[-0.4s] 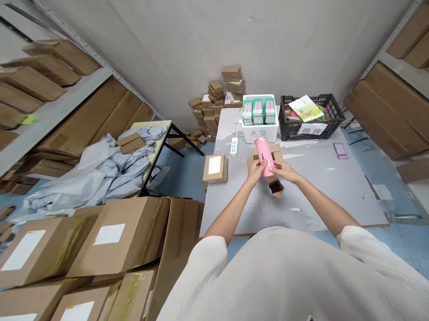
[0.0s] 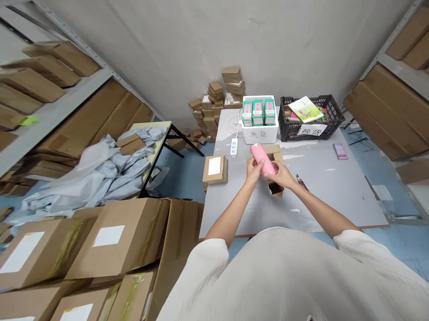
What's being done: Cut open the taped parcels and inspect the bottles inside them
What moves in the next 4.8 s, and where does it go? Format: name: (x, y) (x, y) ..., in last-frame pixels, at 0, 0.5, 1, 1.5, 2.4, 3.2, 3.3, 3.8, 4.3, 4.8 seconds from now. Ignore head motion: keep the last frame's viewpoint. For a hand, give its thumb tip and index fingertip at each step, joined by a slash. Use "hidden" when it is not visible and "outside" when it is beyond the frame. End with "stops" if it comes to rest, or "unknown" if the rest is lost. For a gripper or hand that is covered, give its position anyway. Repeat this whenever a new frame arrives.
pink bottle: (263, 160) (260, 161) (261, 159) (262, 157) (261, 159) (271, 162) (273, 162) (282, 170) (279, 175) (275, 178)
left hand: (264, 158)/(261, 157) (259, 156)/(257, 157) (257, 155)/(257, 157) (263, 156)/(260, 153) (256, 152)/(260, 155) (273, 168)/(270, 157) (275, 170)/(273, 157) (276, 190)/(268, 181) (268, 185)/(267, 178) (267, 186)/(266, 179)
right hand: (265, 174)/(269, 164) (265, 174)/(268, 165) (270, 165)/(265, 166) (264, 171)/(270, 163) (276, 159)/(269, 160) (269, 169)/(272, 151) (271, 167)/(274, 151) (283, 164)/(288, 154) (280, 172)/(282, 161) (274, 182)/(275, 173)

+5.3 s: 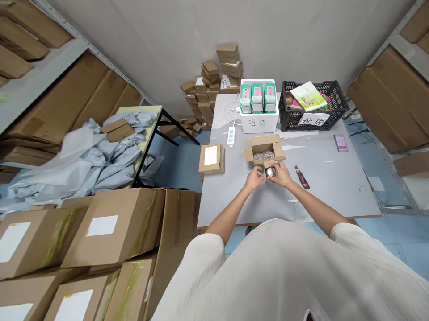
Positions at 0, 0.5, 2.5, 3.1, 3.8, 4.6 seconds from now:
left hand: (262, 178)/(262, 171) (265, 181)/(264, 173) (268, 177)/(269, 172) (266, 175)/(267, 169) (270, 179)/(270, 167) (270, 166)/(267, 154)
right hand: (269, 177)/(271, 166) (281, 173)/(278, 167) (278, 172)/(276, 167) (278, 171)/(276, 170) (275, 173)/(276, 170) (273, 171)/(272, 159)

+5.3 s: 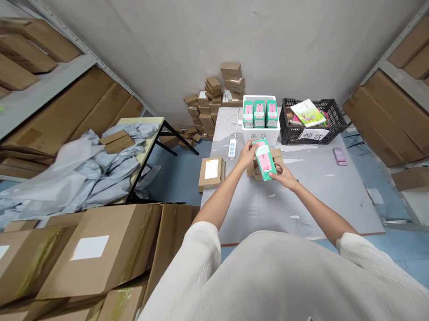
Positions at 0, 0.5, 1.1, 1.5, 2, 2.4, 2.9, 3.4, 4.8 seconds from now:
green and white product box: (265, 160) (253, 128) (246, 103) (248, 104) stops
open cardboard box with bubble wrap: (266, 165) (266, 165) (266, 165) (266, 165) (266, 165) (265, 166) (273, 169) (244, 169) hidden
left hand: (257, 143)/(258, 141) (253, 134)/(249, 132) (242, 106)/(241, 107) (245, 109)/(244, 111) (241, 124)/(239, 124) (253, 168)/(248, 166) (261, 174)/(260, 174) (233, 176)/(232, 174) (209, 185)/(209, 175)
right hand: (268, 173)/(270, 164) (253, 137)/(262, 137) (259, 136)/(260, 135) (258, 135)/(259, 134) (269, 143)/(269, 142) (279, 169)/(279, 166) (282, 174)/(280, 172) (260, 169)/(258, 165) (220, 180)/(216, 175)

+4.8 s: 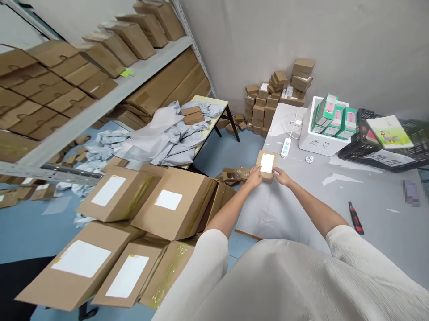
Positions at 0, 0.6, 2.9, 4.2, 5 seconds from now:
taped parcel with white label: (267, 165) (277, 168) (320, 195) stops
left hand: (261, 176)/(262, 166) (275, 187)/(276, 175) (313, 197)/(305, 180) (312, 192)/(307, 180) (311, 190)/(306, 182)
right hand: (273, 174)/(269, 168) (283, 180)/(280, 176) (334, 196)/(336, 188) (340, 196)/(337, 189) (342, 196)/(338, 192)

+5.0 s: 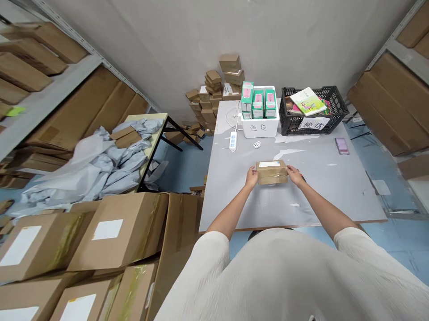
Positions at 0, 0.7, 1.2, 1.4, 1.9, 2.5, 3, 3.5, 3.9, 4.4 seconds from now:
taped parcel with white label: (271, 172) (272, 180) (272, 172) (273, 168) (276, 171) (273, 167) (274, 172) (269, 171) (265, 169) (251, 168)
left hand: (258, 172)/(255, 166) (262, 177)/(260, 167) (263, 173)/(260, 160) (263, 172)/(261, 162) (265, 175)/(262, 163) (263, 176)/(261, 165) (263, 183)/(264, 176) (276, 175)/(270, 169) (264, 169)/(257, 163) (254, 173)/(254, 167)
right hand: (286, 168)/(285, 166) (283, 175)/(283, 170) (283, 168)/(286, 160) (284, 168)/(288, 160) (286, 170)/(287, 164) (284, 170)/(287, 163) (287, 179)/(285, 177) (285, 176)/(282, 172) (274, 176)/(270, 171) (258, 179)/(256, 170)

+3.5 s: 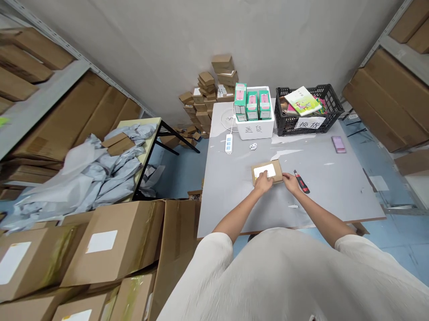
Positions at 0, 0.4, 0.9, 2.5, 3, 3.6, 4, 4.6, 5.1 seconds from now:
taped parcel with white label: (267, 173) (262, 171) (248, 171) (265, 179) (266, 180) (269, 177) (271, 180) stops
left hand: (273, 177)/(268, 171) (261, 171)/(254, 166) (251, 176)/(251, 170) (254, 185)/(253, 180) (256, 178)/(250, 167) (257, 180)/(254, 170) (259, 188)/(257, 175) stops
right hand: (283, 177)/(280, 174) (271, 178)/(267, 173) (256, 182)/(253, 173) (279, 181)/(278, 176) (274, 174)/(277, 165) (284, 175)/(286, 170) (293, 182)/(291, 179) (297, 185)/(301, 181) (299, 187)/(300, 181)

